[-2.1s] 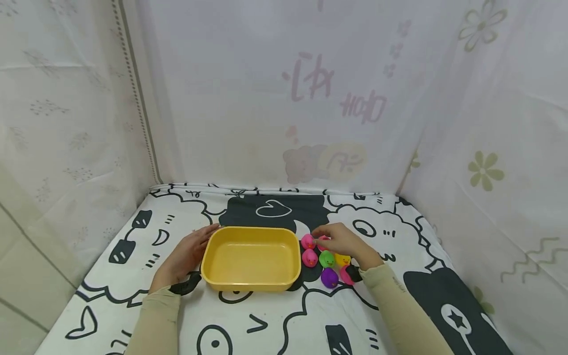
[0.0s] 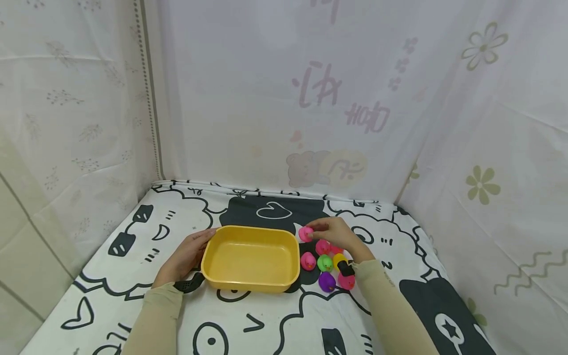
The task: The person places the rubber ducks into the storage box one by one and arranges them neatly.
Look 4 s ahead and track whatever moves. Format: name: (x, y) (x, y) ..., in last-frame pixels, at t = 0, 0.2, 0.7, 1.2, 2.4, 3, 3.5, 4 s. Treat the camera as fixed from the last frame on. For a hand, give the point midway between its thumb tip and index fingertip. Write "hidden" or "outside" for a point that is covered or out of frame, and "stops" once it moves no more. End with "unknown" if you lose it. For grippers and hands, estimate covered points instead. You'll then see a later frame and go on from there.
pink rubber duck: (305, 234) (302, 230) (283, 231) (265, 235) (231, 248) stops
right hand: (300, 233) (298, 228) (278, 229) (259, 232) (221, 245) (220, 248) (221, 247) (229, 238)

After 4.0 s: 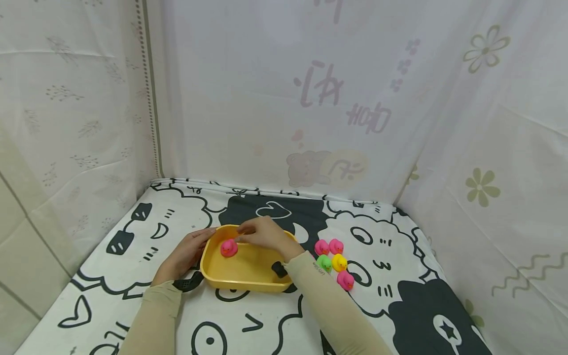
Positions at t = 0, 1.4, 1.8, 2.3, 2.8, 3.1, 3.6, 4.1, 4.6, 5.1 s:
pink rubber duck: (321, 248) (321, 248) (322, 247) (322, 247) (322, 247) (322, 246) (322, 246) (319, 241) (311, 233) (302, 231)
right hand: (229, 237) (310, 235) (313, 242) (315, 246) (316, 246) (316, 246) (315, 245) (312, 241) (304, 232) (296, 231)

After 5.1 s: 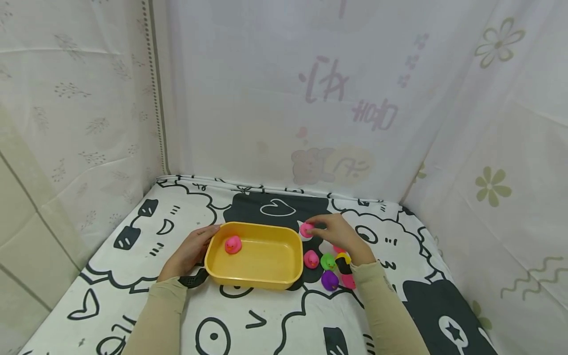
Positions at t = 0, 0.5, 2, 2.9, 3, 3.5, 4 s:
pink rubber duck: (306, 230) (297, 227) (263, 238) (248, 248) stops
right hand: (300, 230) (291, 226) (255, 238) (240, 245) stops

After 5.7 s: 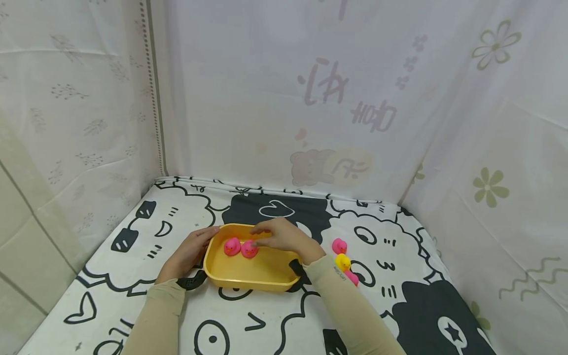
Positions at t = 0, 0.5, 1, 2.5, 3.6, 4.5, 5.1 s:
right hand: (244, 241) (252, 239) (265, 234) (333, 240) stops

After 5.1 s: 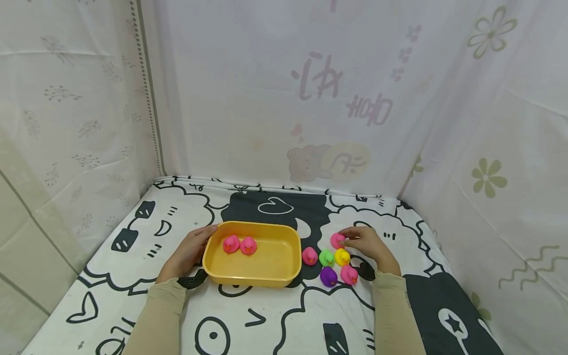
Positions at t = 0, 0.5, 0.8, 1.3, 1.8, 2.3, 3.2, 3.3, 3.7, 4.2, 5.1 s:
pink rubber duck: (337, 241) (332, 237) (328, 235) (319, 234) (305, 234) (294, 234) (267, 247) stops
right hand: (333, 240) (328, 237) (324, 236) (315, 235) (301, 235) (289, 237) (261, 248) (260, 248) (259, 246) stops

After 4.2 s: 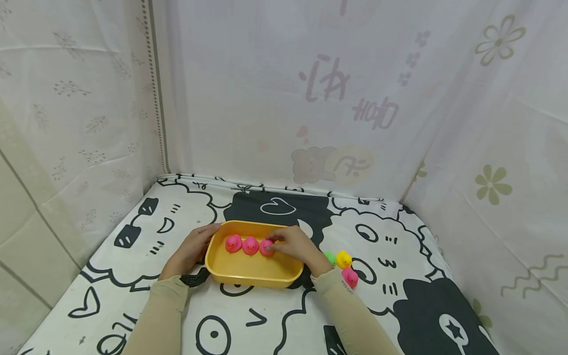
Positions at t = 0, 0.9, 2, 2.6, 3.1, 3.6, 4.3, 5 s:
right hand: (259, 246) (258, 247) (259, 246) (258, 246) (259, 244) (272, 238) (300, 240) (304, 255)

